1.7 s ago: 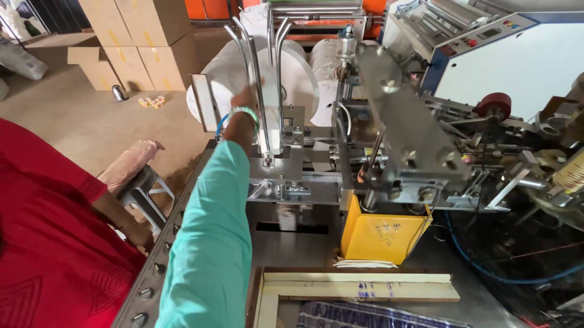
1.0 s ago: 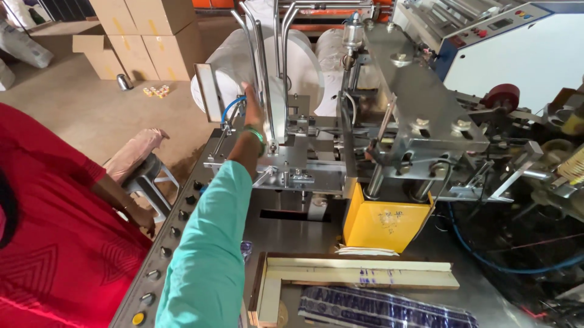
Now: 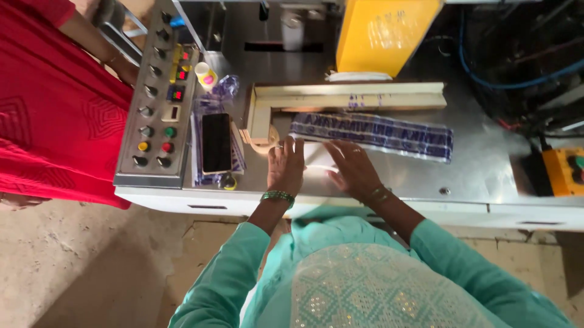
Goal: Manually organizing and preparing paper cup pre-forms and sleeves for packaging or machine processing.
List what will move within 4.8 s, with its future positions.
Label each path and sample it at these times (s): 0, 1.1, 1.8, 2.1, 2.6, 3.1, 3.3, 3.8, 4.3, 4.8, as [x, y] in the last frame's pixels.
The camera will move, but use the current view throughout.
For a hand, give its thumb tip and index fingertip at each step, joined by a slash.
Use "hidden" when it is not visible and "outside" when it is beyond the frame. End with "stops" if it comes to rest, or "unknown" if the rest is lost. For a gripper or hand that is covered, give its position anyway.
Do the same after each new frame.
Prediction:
bundle of curved white paper cup blanks: [319, 157] [386, 166] [391, 165] [391, 165] [388, 161] [390, 160] [390, 160] [390, 160] [381, 155] [391, 159]
left hand: [304, 167]/[300, 140] [303, 161]/[303, 133] [325, 192]/[321, 173] [330, 196]/[329, 189] [306, 158]/[310, 133] [312, 169]/[307, 144] [319, 193]/[318, 173] [323, 189]/[328, 175] [299, 145]/[301, 134] [317, 187]/[318, 175]
right hand: [329, 173]/[329, 142] [393, 186]/[400, 163] [355, 199]/[354, 172] [357, 208]/[354, 184] [391, 184]/[401, 163] [337, 174]/[338, 142] [346, 198]/[346, 172] [362, 205]/[360, 190] [382, 172]/[398, 147] [342, 204]/[341, 174]

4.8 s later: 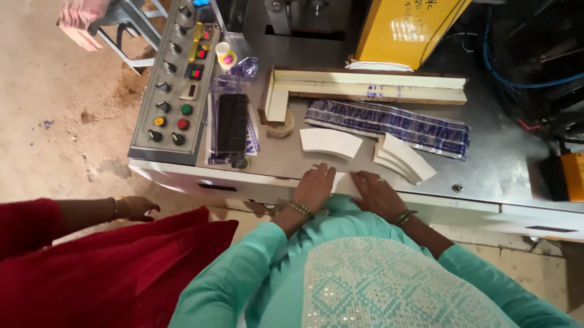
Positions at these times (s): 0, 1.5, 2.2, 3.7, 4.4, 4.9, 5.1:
bundle of curved white paper cup blanks: [405, 159] [401, 156] [395, 164] [395, 164] [392, 156] [384, 159] [384, 159]
left hand: [328, 183]/[330, 171] [320, 142]/[323, 128] [326, 125]/[325, 119] [352, 189]/[350, 174] [324, 123]/[321, 120] [318, 129]/[318, 129] [318, 128]/[317, 127]
right hand: [352, 200]/[353, 171] [412, 178]/[424, 153] [368, 161]/[374, 138] [357, 203]/[356, 176] [406, 172]/[420, 151] [499, 113]/[501, 86] unknown

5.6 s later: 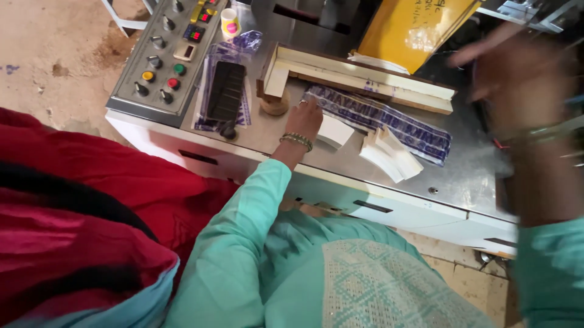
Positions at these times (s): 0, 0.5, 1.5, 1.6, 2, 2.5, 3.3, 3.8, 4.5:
bundle of curved white paper cup blanks: [391, 155] [391, 155] [392, 149] [391, 154] [405, 153] [405, 153] [405, 153] [405, 153] [393, 153]
left hand: [316, 116]/[315, 115] [318, 155]/[318, 150] [312, 125]/[314, 115] [312, 122]/[312, 116] [316, 137]/[319, 127] [326, 183]/[327, 180] [315, 141]/[319, 129] [328, 186]/[330, 180] [304, 133]/[306, 125]
right hand: [471, 70]/[470, 64] [339, 181]/[344, 151] [402, 160]/[416, 145] [401, 164]/[410, 150] [347, 161]/[356, 131] [347, 197]/[348, 177] [360, 164]/[370, 138] [343, 205]/[346, 178] [394, 165]/[414, 144]

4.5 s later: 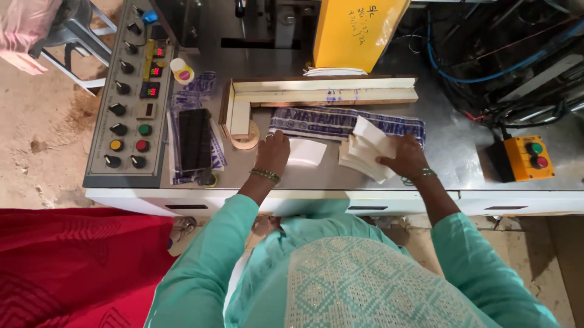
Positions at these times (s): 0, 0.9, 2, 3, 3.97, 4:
bundle of curved white paper cup blanks: [370, 150] [376, 151] [381, 150] [374, 166] [377, 169] [379, 169]
left hand: [282, 149]/[282, 140] [314, 195]/[314, 190] [361, 169]/[376, 133] [367, 183]/[368, 153] [358, 170]/[368, 150] [359, 171]/[369, 151]
right hand: [376, 160]/[390, 136] [339, 203]/[336, 186] [377, 173]/[389, 135] [370, 185]/[375, 159] outside outside

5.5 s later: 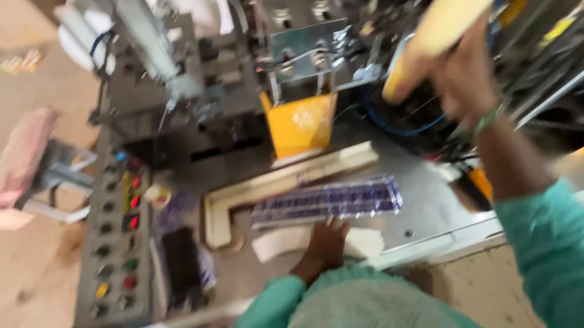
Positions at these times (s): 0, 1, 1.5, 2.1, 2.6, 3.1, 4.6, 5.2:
bundle of curved white paper cup blanks: [359, 242] [354, 241] [355, 237] [355, 234] [365, 238] [365, 241] [370, 251] [370, 252]
long stack of yellow paper cups: [434, 38] [260, 178] [278, 179] stops
short stack of yellow paper cups: hidden outside outside [448, 29] [431, 90] [365, 154] [369, 163] [369, 163]
left hand: [342, 252]/[346, 226] [337, 251]/[340, 235] [342, 225]/[343, 214] [346, 216]/[345, 210] [346, 248]/[352, 221] [344, 247]/[353, 227] [352, 262]/[351, 240] [361, 273]/[350, 242]
right hand: [398, 87]/[430, 51] [298, 162]/[295, 155] [425, 5]/outside outside [400, 114]/[418, 91] [358, 165]/[350, 160] [382, 265]/[378, 238] [382, 265]/[393, 234]

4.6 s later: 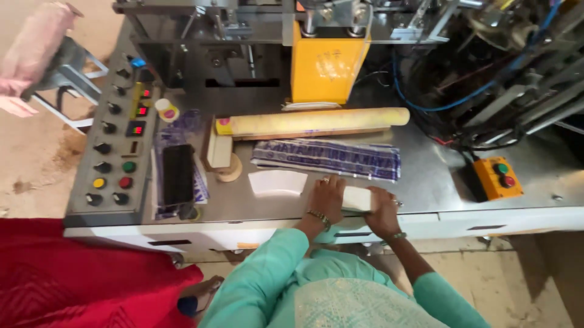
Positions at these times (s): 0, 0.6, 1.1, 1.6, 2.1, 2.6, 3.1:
bundle of curved white paper cup blanks: [356, 199] [357, 190] [372, 173] [364, 171] [357, 143] [377, 155] [356, 188]
left hand: [337, 206]/[341, 185] [343, 207]/[339, 182] [365, 176]/[345, 154] [352, 183]/[346, 160] [350, 155]/[330, 132] [387, 204]/[383, 163] [345, 204]/[360, 168]
right hand: [364, 213]/[367, 188] [365, 200]/[383, 177] [372, 189]/[394, 179] [369, 179]/[391, 121] [360, 186]/[374, 166] [372, 179]/[376, 170] [347, 203]/[359, 175]

